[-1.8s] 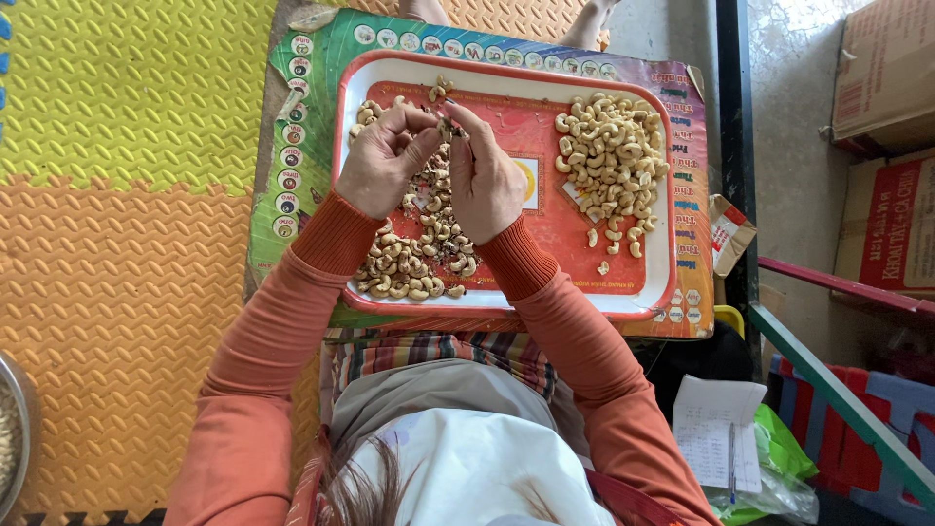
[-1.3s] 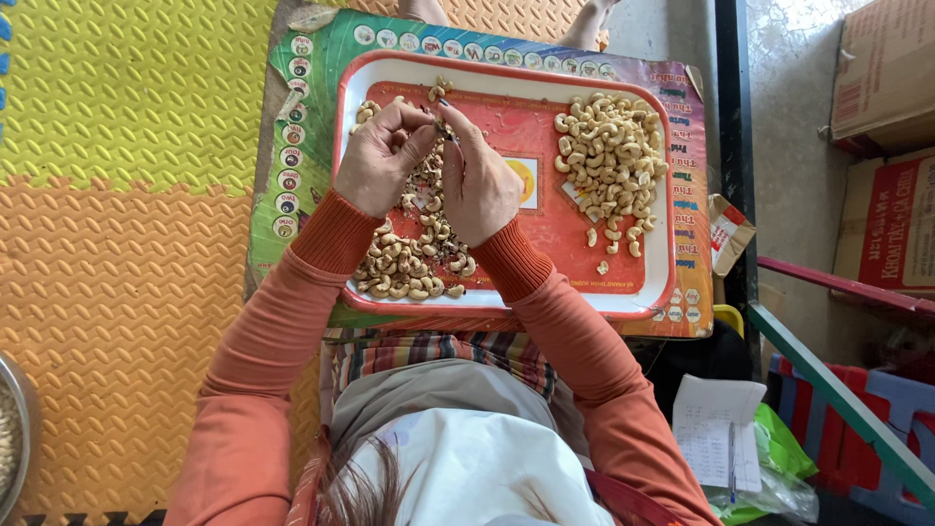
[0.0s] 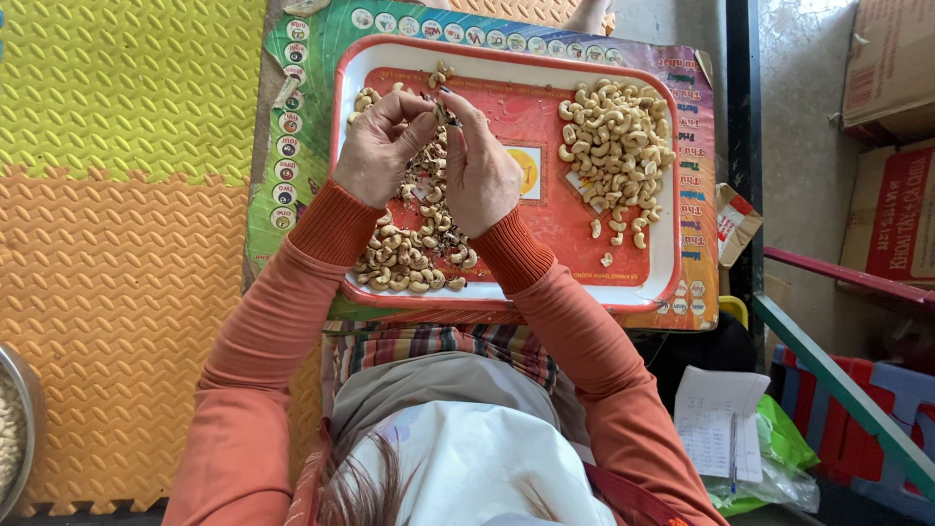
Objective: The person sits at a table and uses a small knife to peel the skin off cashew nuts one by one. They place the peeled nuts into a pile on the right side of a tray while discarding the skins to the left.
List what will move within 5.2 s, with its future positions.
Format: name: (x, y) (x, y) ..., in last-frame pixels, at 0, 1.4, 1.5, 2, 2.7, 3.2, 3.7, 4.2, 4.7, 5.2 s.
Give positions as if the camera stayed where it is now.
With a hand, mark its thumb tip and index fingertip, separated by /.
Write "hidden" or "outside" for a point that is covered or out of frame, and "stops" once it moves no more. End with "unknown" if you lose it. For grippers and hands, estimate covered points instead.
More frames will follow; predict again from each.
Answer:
left hand: (434, 117)/(438, 115) (421, 113)/(427, 112) (426, 115)/(432, 115) (426, 113)/(434, 117) (419, 113)/(425, 114) (425, 114)/(431, 117) (421, 109)/(431, 109) (418, 109)/(429, 111) (420, 111)/(423, 120) (437, 128)/(436, 84)

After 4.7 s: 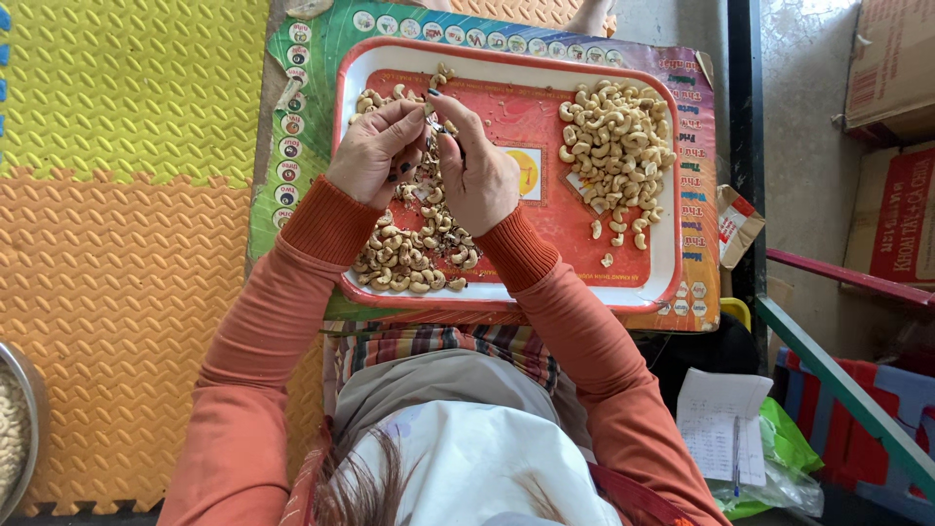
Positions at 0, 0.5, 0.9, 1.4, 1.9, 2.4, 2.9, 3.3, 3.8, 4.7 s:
left hand: (420, 113)/(424, 121) (437, 129)/(436, 85) (433, 121)/(434, 94) (427, 117)/(431, 96) (430, 117)/(434, 99) (428, 117)/(435, 92) (430, 121)/(434, 99) stops

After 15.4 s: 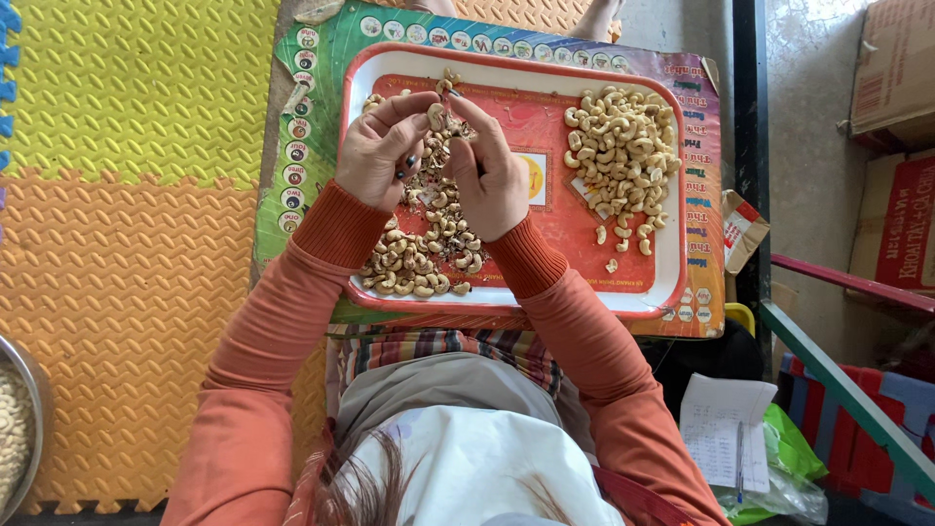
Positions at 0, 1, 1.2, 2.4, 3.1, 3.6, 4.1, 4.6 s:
small dark-handled knife: (463, 136) (458, 133) (460, 131) (465, 129) (483, 129) (475, 143) (487, 125) (467, 123)
cashew nut: (435, 115) (439, 114) (441, 112) (440, 115) (453, 126) stops
left hand: (428, 115)/(432, 99) (428, 117)/(440, 100) (434, 123)/(443, 99) (436, 119)/(440, 99) (453, 134)/(452, 123) (431, 135)/(432, 136) (436, 133)/(438, 132) (434, 123)/(439, 117)
right hand: (458, 140)/(457, 101) (458, 137)/(451, 111) (459, 139)/(456, 106) (448, 139)/(446, 108) (463, 131)/(462, 124) (451, 140)/(458, 139) (463, 130)/(462, 126) (464, 133)/(456, 96)

